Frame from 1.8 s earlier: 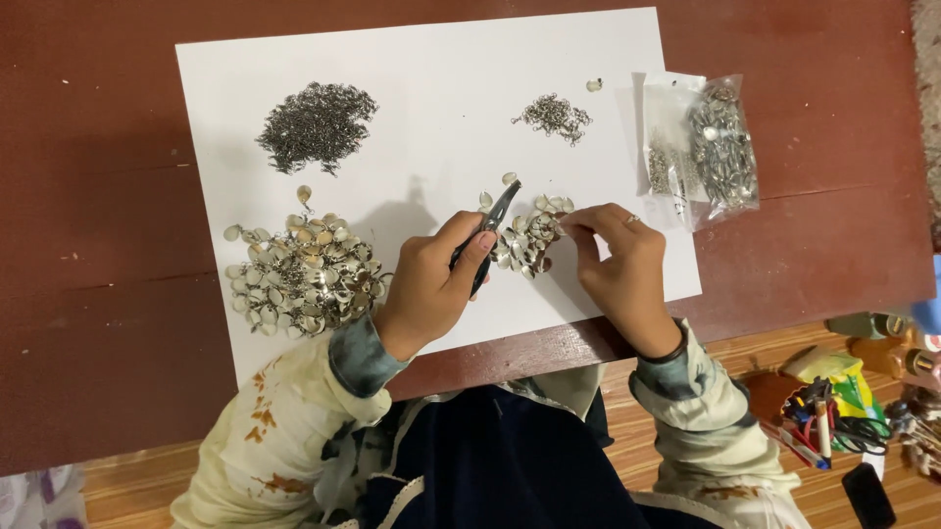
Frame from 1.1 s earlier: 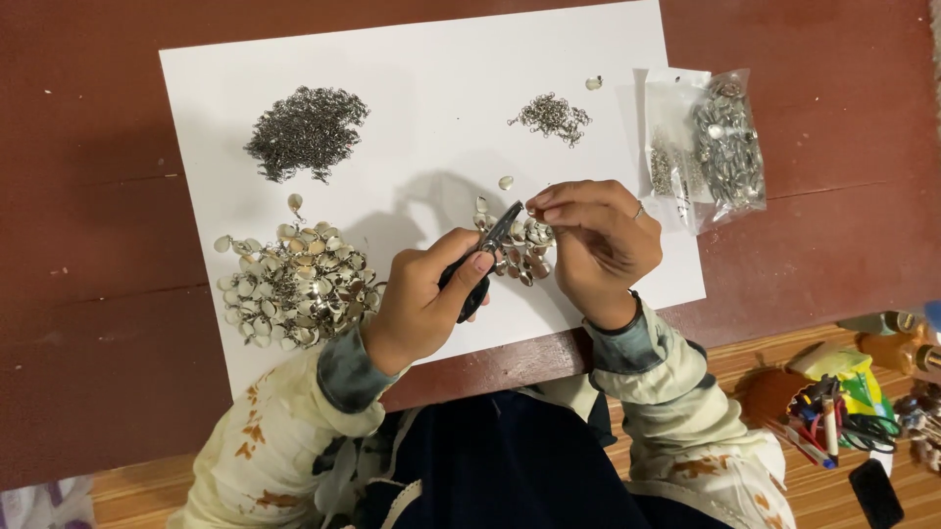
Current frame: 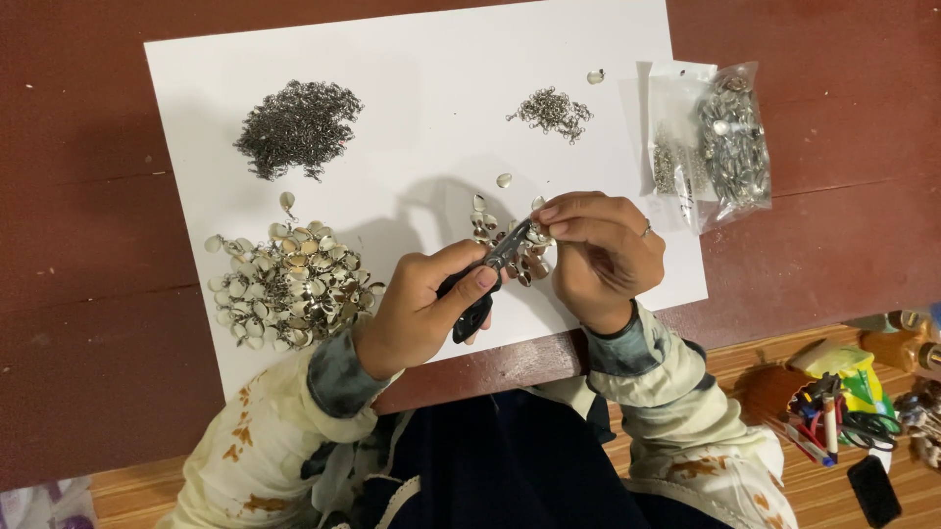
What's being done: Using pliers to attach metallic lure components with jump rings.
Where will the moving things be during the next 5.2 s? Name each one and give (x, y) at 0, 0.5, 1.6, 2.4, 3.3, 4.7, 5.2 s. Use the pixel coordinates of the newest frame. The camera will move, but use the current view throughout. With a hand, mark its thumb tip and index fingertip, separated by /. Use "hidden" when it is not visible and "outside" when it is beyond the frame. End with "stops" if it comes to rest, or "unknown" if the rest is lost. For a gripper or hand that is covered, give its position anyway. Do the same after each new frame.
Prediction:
black-handled pliers: (500, 254) (507, 261) (488, 242) (464, 242) (462, 248) (446, 263) (364, 292)
silver lure blade: (537, 228) (543, 230) (537, 226) (505, 228) (507, 227) (487, 230) hidden
left hand: (489, 266)/(498, 294) (490, 273)/(499, 302) (435, 249)/(466, 232) (415, 252)/(430, 241) (450, 268)/(443, 264) (461, 280)/(449, 251) (386, 308)/(362, 325)
right hand: (554, 212)/(554, 234) (562, 214)/(558, 246) (532, 205)/(542, 201) (502, 221)/(495, 214) (505, 218)/(498, 221) (493, 235)/(485, 233) (394, 295)/(391, 291)

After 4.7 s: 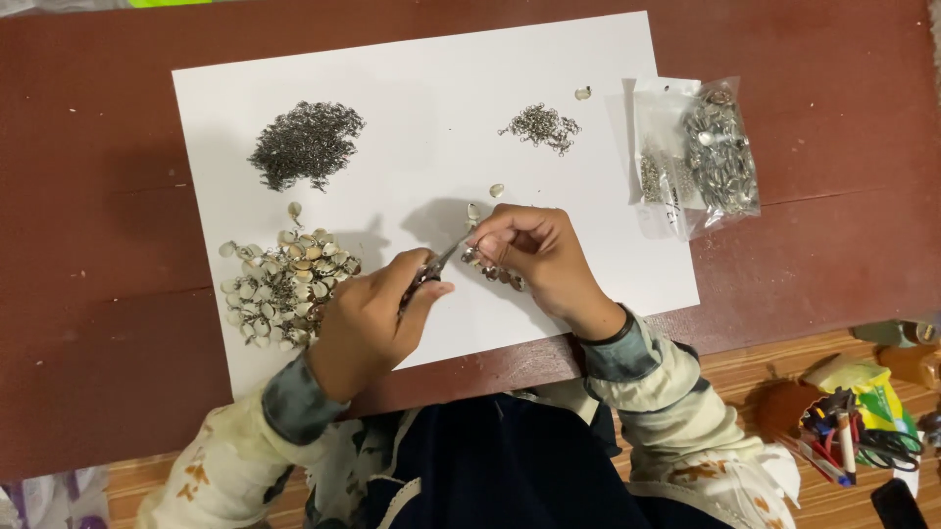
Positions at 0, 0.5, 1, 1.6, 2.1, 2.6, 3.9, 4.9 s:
black-handled pliers: (434, 267) (358, 295) (286, 310) (309, 246) (552, 105) (561, 102) (489, 268) (477, 271)
left hand: (448, 283)/(437, 257) (379, 310)/(356, 326) (286, 325)/(254, 355) (321, 268)/(289, 287) (534, 137)/(528, 119) (536, 131)/(532, 124) (488, 289)/(497, 264) (474, 293)/(489, 275)
right hand: (479, 244)/(471, 242) (387, 299)/(383, 294) (303, 312)/(293, 308) (530, 180)/(533, 166) (567, 143)/(585, 124) (567, 132)/(578, 130) (527, 228)/(538, 226) (508, 246)/(522, 240)

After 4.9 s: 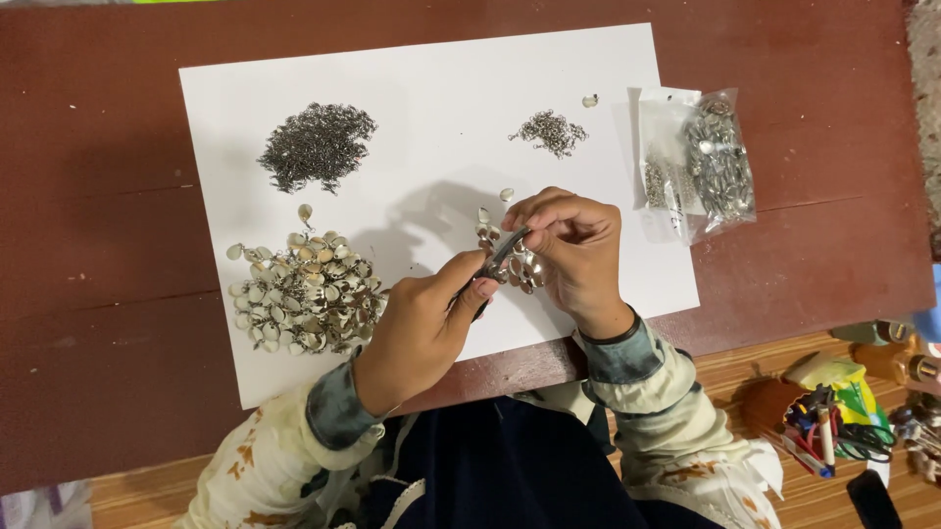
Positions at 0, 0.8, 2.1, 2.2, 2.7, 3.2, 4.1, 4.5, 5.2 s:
black-handled pliers: (496, 259) (495, 262) (494, 257) (493, 256) (493, 256) (471, 239) (463, 238) (462, 239) (477, 242)
silver lure blade: (506, 194) (506, 194) (506, 194) (506, 194) (506, 194) (506, 194) hidden hidden (505, 223)
small metal swivel with ring: (529, 229) (527, 233) (521, 231) (519, 230) (519, 228) (523, 186) (499, 197) hidden hidden
left hand: (494, 279)/(507, 263) (489, 285)/(502, 255) (487, 273)/(491, 290) (486, 271)/(492, 283) (487, 270)/(491, 290) (466, 253)/(477, 277) (458, 250)/(472, 273) (458, 249)/(468, 274) (469, 259)/(481, 280)
right hand: (522, 235)/(534, 229) (522, 241)/(538, 235) (515, 238)/(527, 229) (513, 236)/(529, 229) (508, 237)/(524, 230) (524, 191)/(531, 184) (506, 201)/(506, 192) (501, 210)/(498, 194) (524, 216)/(523, 228)

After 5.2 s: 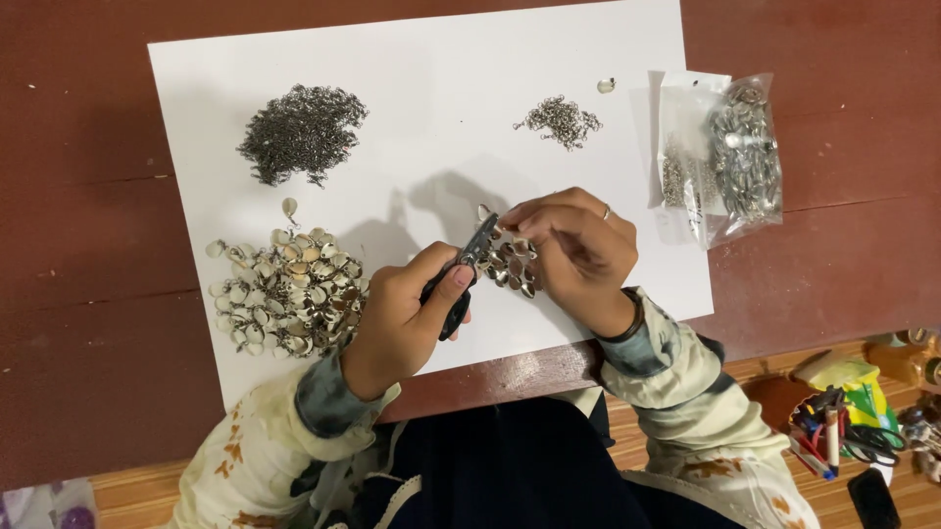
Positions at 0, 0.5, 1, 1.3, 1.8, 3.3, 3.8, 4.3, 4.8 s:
black-handled pliers: (473, 250) (477, 264) (480, 268) (480, 269) (482, 273) (487, 281) (487, 285) (486, 281) (471, 263)
silver lure blade: (504, 228) (515, 238) (514, 245) (515, 246) (519, 250) (522, 261) (527, 266) (525, 262) (511, 242)
small metal swivel with ring: hidden hidden hidden hidden hidden hidden hidden (524, 253) (508, 233)
left hand: (464, 269)/(477, 290) (469, 278)/(481, 302) (468, 283)/(480, 309) (469, 283)/(480, 309) (472, 286)/(480, 309) (473, 292)/(480, 320) (475, 292)/(479, 321) (472, 289)/(475, 317) (464, 271)/(468, 262)
right hand: (525, 222)/(524, 235) (538, 224)/(532, 250) (537, 228)/(534, 254) (534, 230)/(535, 254) (535, 232)/(536, 256) (549, 239)/(540, 271) (552, 239)/(545, 272) (535, 234)/(530, 248) (510, 223)/(517, 221)

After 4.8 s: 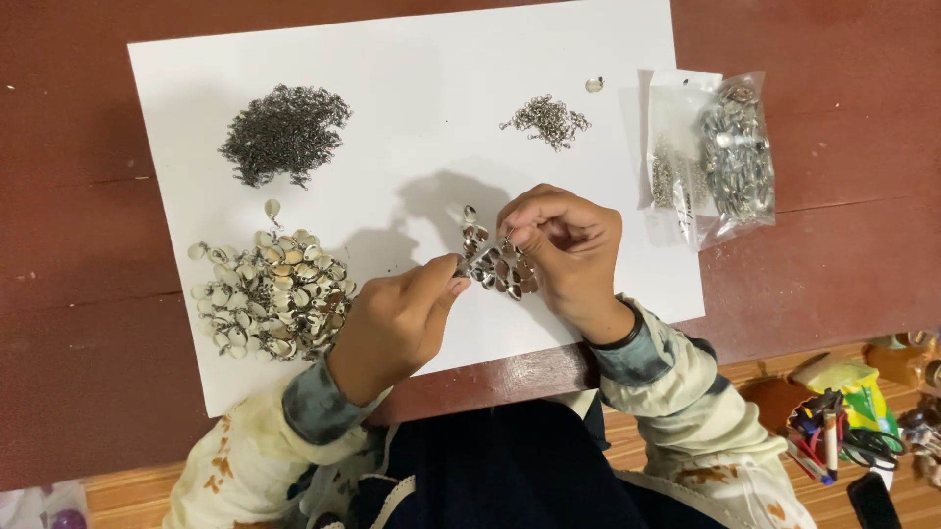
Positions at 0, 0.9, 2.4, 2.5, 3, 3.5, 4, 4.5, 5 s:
black-handled pliers: (468, 266) (462, 271) (444, 271) (443, 273) (445, 274) (441, 267) (445, 270) (451, 268) (422, 309)
silver lure blade: (507, 245) (507, 248) (488, 251) (489, 255) (491, 249) (491, 248) (488, 248) (497, 252) hidden
small metal swivel with ring: (504, 237) (507, 240) (483, 247) (485, 253) (487, 246) (486, 245) (484, 243) (492, 248) hidden
left hand: (461, 274)/(464, 265) (448, 287)/(449, 276) (405, 286)/(415, 274) (397, 286)/(411, 269) (430, 293)/(421, 289) (409, 284)/(414, 281) (433, 287)/(423, 285) (409, 280)/(418, 268) (438, 312)/(425, 298)
right hand: (507, 227)/(513, 225) (506, 228)/(513, 223) (491, 240)/(479, 235) (488, 243)/(481, 243) (491, 239)/(482, 241) (491, 237)/(479, 237) (498, 234)/(489, 239) (498, 235)/(484, 233) (448, 300)/(445, 303)

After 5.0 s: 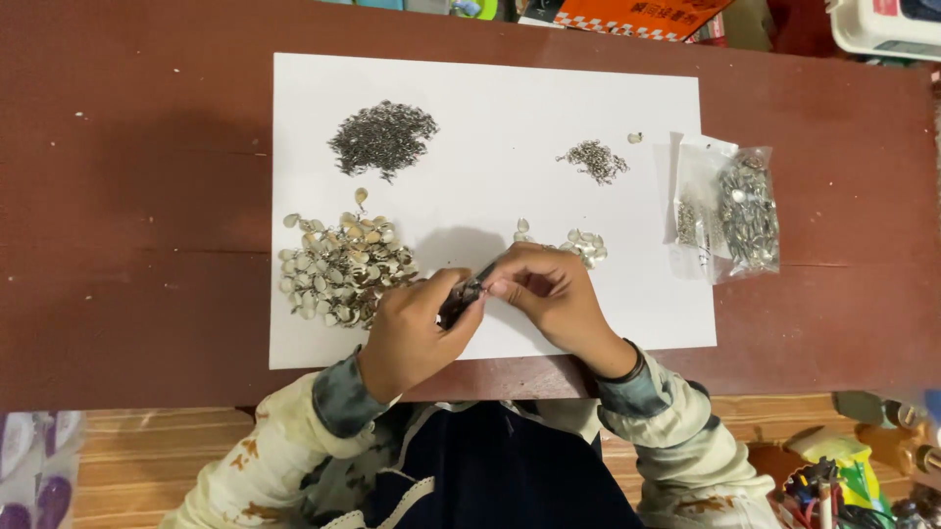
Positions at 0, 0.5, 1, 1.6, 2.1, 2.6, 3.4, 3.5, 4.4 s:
black-handled pliers: (469, 289) (366, 291) (332, 270) (556, 181) (598, 124) (611, 128) (545, 268) (540, 272) (527, 267)
small metal swivel with ring: hidden hidden hidden hidden hidden (639, 149) (574, 237) (570, 241) (559, 241)
left hand: (482, 295)/(474, 280) (374, 305)/(343, 322) (338, 288)/(315, 306) (541, 198)/(528, 209) (572, 149)/(567, 143) (604, 145)/(588, 147) (545, 283)/(555, 272) (541, 284)/(551, 271) (526, 279)/(538, 263)
right hand: (489, 288)/(488, 290) (394, 292)/(389, 293) (400, 273)/(388, 267) (616, 180)/(627, 161) (615, 169)/(620, 163) (638, 160)/(640, 153) (575, 234)/(582, 232) (571, 238)/(577, 235) (551, 245)/(562, 244)

